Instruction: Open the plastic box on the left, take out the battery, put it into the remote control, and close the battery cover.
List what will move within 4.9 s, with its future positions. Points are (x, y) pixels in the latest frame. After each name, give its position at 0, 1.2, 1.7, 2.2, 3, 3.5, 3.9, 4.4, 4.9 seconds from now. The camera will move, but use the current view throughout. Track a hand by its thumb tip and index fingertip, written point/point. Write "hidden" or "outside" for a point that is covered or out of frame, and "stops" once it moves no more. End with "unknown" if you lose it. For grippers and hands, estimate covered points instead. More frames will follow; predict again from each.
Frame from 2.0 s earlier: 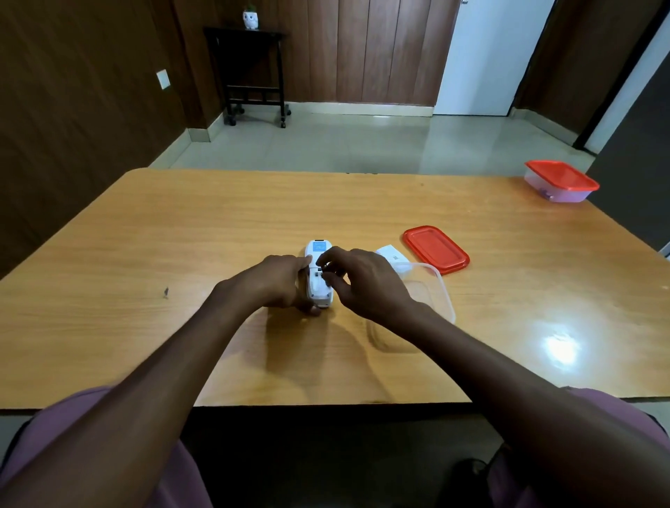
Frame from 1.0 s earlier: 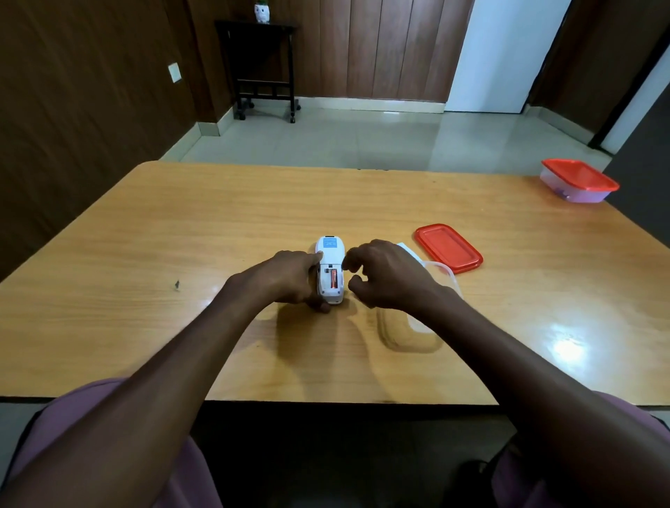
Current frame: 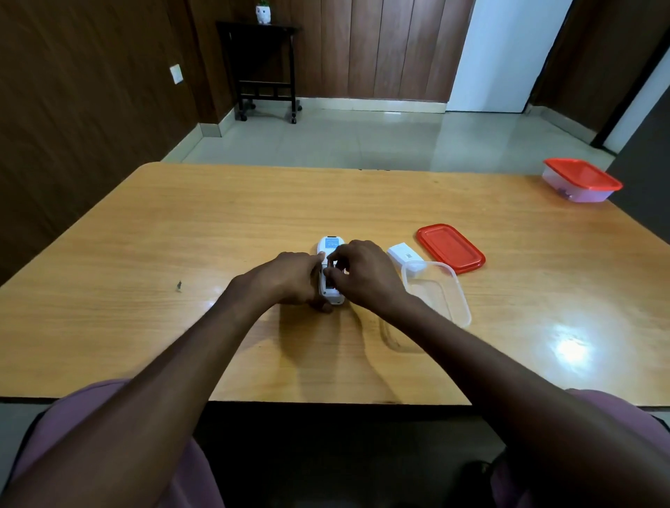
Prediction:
white remote control: (331, 262) (332, 266) (332, 261) (331, 262) (370, 245) (358, 241) (339, 243) (349, 246) (356, 248)
white battery cover: (406, 257) (357, 251) (335, 279) (335, 285) (361, 266) (346, 262) hidden hidden hidden
left hand: (333, 311)/(327, 266) (333, 308)/(322, 253) (330, 306)/(324, 253) (317, 275)/(334, 264) (358, 271)/(366, 229) (342, 233)/(357, 238) (337, 234)/(342, 229) (340, 234)/(346, 225) (343, 232)/(350, 227)
right hand: (328, 267)/(329, 264) (347, 263)/(357, 241) (322, 278)/(332, 279) (324, 299)/(328, 280) (350, 302)/(368, 200) (335, 299)/(350, 217) (328, 294)/(349, 214) (334, 265)/(355, 219) (339, 266)/(360, 225)

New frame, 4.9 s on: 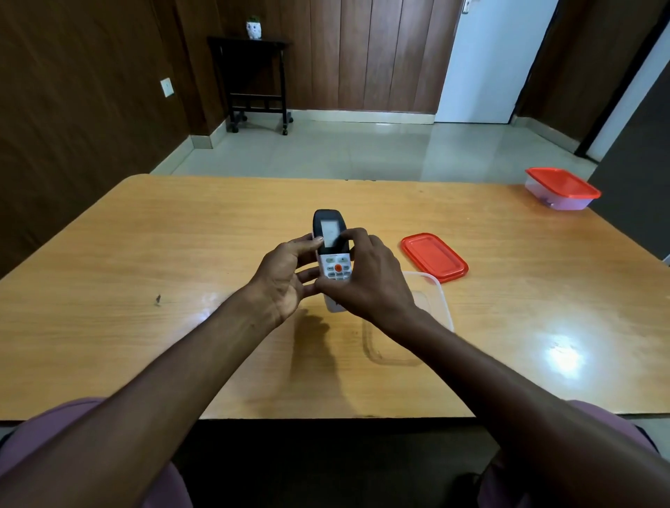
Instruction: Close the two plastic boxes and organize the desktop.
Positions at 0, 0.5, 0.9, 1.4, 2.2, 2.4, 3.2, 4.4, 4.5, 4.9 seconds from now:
white remote control: (334, 259) (370, 232) (372, 231) (379, 233) stops
red plastic lid: (433, 257) (433, 257) (433, 257) (415, 263) (403, 223) (367, 252) (380, 306) (382, 311) (382, 311) (388, 319)
clear plastic box: (425, 301) (425, 301) (425, 301) (425, 301) (425, 301) (425, 301) (380, 342) (376, 351) (377, 353) (378, 364)
left hand: (323, 243)/(331, 237) (330, 281)/(326, 266) (325, 292)/(322, 276) (329, 293)/(321, 276) (356, 264)/(354, 257) (353, 253)/(362, 251) (357, 291)/(343, 284) (360, 298)/(347, 284) (361, 298)/(348, 284) (369, 297)/(361, 281)
right hand: (319, 277)/(340, 236) (356, 239)/(379, 229) (364, 237)/(382, 227) (398, 236)/(413, 240) (386, 236)/(414, 218) (365, 251)/(362, 259) (402, 296)/(402, 296) (400, 283)/(397, 285) (402, 283)/(399, 285) (388, 275)/(385, 273)

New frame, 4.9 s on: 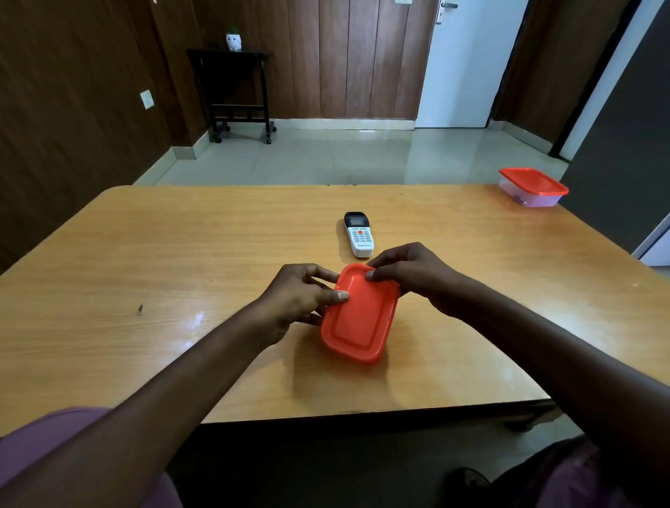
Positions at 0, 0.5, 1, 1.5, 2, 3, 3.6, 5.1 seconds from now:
red plastic lid: (360, 311) (356, 308) (353, 306) (352, 296) (358, 303) (354, 298) (351, 288) (337, 276)
left hand: (349, 296)/(342, 281) (346, 286)/(344, 278) (330, 279)/(330, 266) (325, 279)/(320, 269) (332, 276)/(330, 266) (338, 269)/(331, 257) (332, 291)/(323, 278) (305, 281)/(299, 272)
right hand: (367, 274)/(364, 272) (367, 269)/(362, 269) (374, 275)/(366, 281) (378, 272)/(369, 277) (368, 267)/(359, 270) (364, 256)/(357, 252) (376, 265)/(374, 255) (371, 264)/(374, 266)

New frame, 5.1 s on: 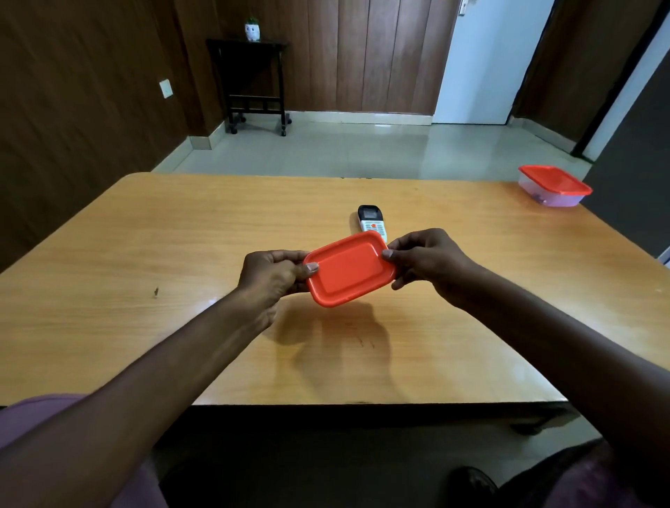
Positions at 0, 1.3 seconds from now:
red plastic lid: (350, 268) outside
left hand: (317, 271)/(312, 263) outside
right hand: (384, 257)/(387, 259) (24, 300)/(15, 298)

